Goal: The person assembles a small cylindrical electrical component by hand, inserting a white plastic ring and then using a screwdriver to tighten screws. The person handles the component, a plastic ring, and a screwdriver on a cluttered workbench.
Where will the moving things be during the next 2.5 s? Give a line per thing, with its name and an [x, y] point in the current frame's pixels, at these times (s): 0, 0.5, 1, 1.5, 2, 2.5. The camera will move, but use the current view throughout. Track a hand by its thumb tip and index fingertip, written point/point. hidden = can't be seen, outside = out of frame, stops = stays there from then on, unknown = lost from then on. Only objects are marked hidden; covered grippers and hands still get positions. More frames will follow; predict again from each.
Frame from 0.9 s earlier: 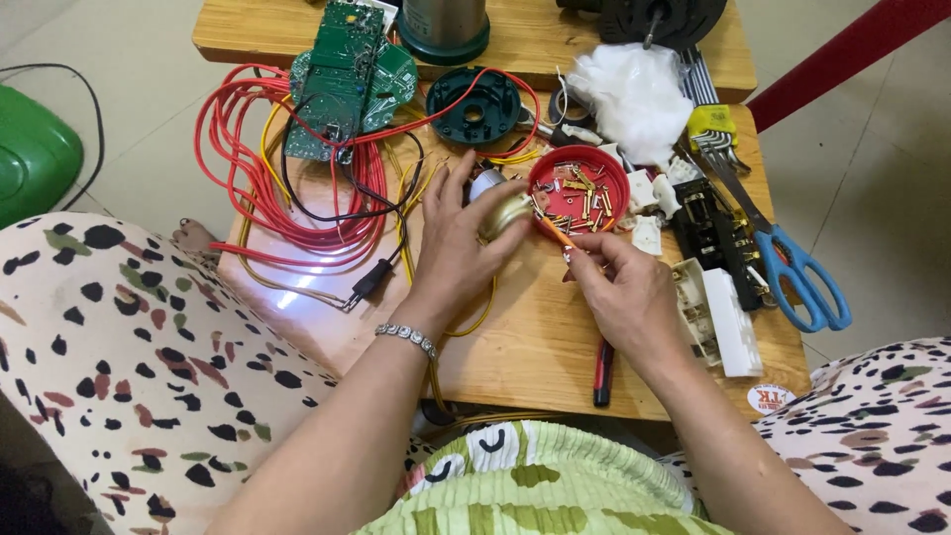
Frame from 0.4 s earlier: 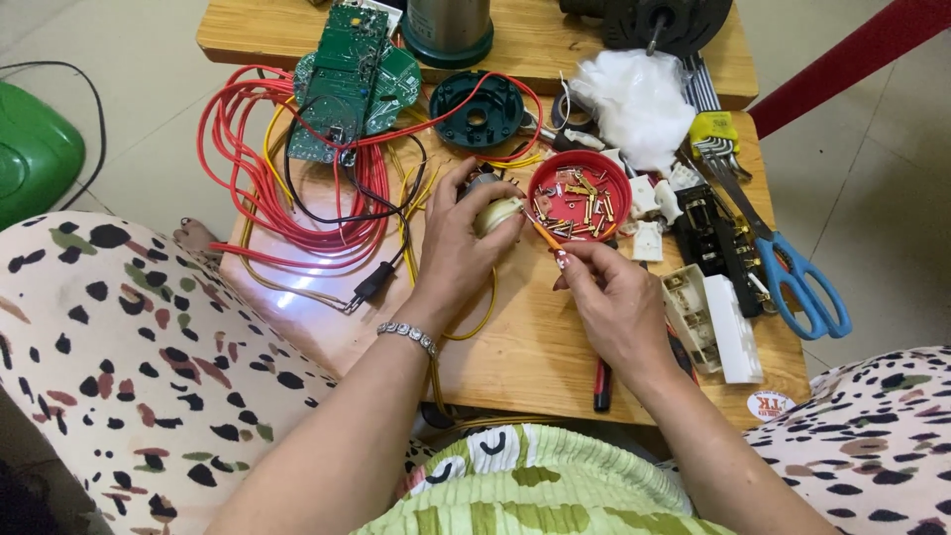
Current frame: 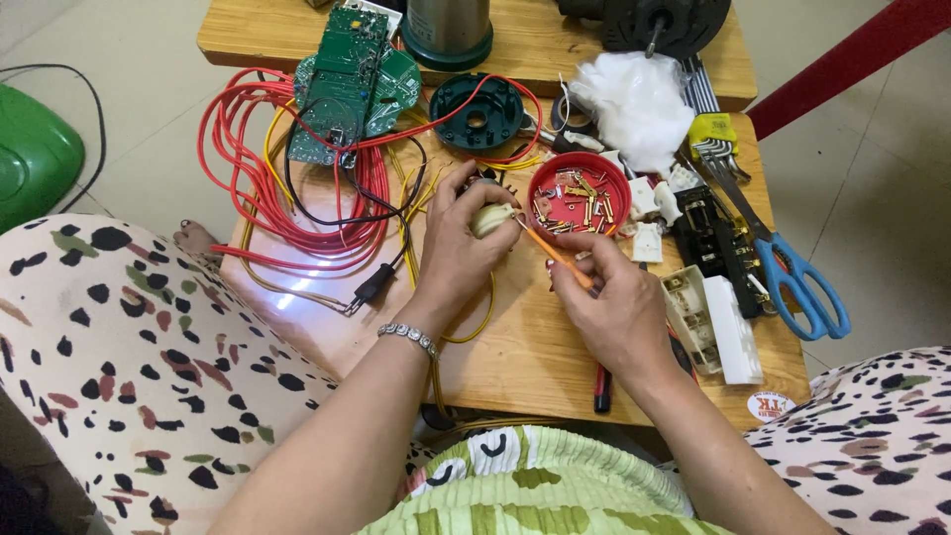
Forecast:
left hand: [522, 223]/[517, 201] [533, 243]/[526, 191] stops
right hand: [560, 272]/[558, 245] [575, 262]/[566, 254] [579, 267]/[567, 267] [581, 269]/[569, 272] [584, 266]/[572, 267] [579, 268]/[570, 262]

